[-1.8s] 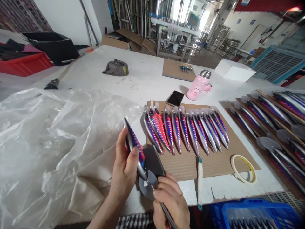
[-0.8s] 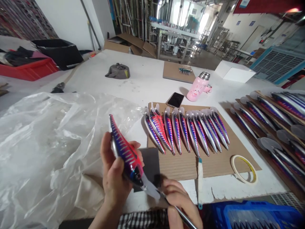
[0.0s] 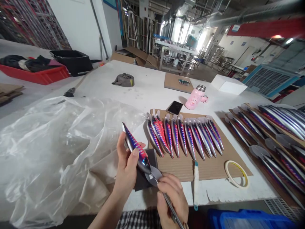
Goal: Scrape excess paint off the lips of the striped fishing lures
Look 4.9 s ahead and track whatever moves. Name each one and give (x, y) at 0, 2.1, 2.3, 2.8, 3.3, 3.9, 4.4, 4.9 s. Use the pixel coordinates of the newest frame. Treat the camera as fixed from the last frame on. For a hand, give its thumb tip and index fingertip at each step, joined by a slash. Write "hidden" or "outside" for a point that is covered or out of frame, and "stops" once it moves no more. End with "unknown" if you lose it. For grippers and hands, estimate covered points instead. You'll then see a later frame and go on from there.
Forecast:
slim metal scraping knife: (171, 206) (165, 204) (164, 204) (164, 203) (163, 202) stops
right hand: (162, 193)/(157, 188) (160, 193)/(155, 192) (159, 194)/(154, 192) (160, 191)/(152, 193) (159, 186)/(151, 190) (161, 186)/(154, 191) (160, 188)/(152, 190) (159, 188)/(152, 189)

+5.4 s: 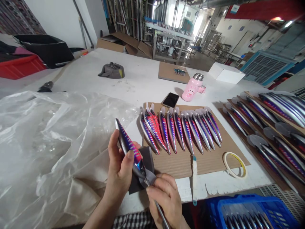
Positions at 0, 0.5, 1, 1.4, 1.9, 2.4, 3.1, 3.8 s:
slim metal scraping knife: (158, 207) (160, 207) (161, 208) (162, 207) (164, 209) (165, 209) (162, 209) (160, 208)

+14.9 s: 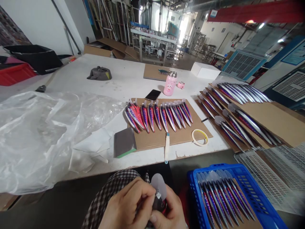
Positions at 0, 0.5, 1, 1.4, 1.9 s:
right hand: (147, 222)/(155, 183) (151, 220)/(155, 181) (151, 221)/(150, 185) (152, 225)/(148, 191) (147, 223)/(147, 192)

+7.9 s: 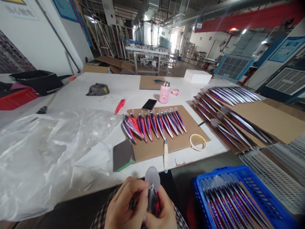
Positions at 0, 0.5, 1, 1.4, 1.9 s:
left hand: (144, 189)/(147, 192) (146, 189)/(151, 185) (143, 185)/(148, 182) (138, 189)/(144, 181) (142, 186)/(143, 183)
right hand: (136, 217)/(147, 184) (137, 218)/(149, 182) (142, 212)/(149, 179) (147, 210)/(151, 179) (147, 214)/(149, 181)

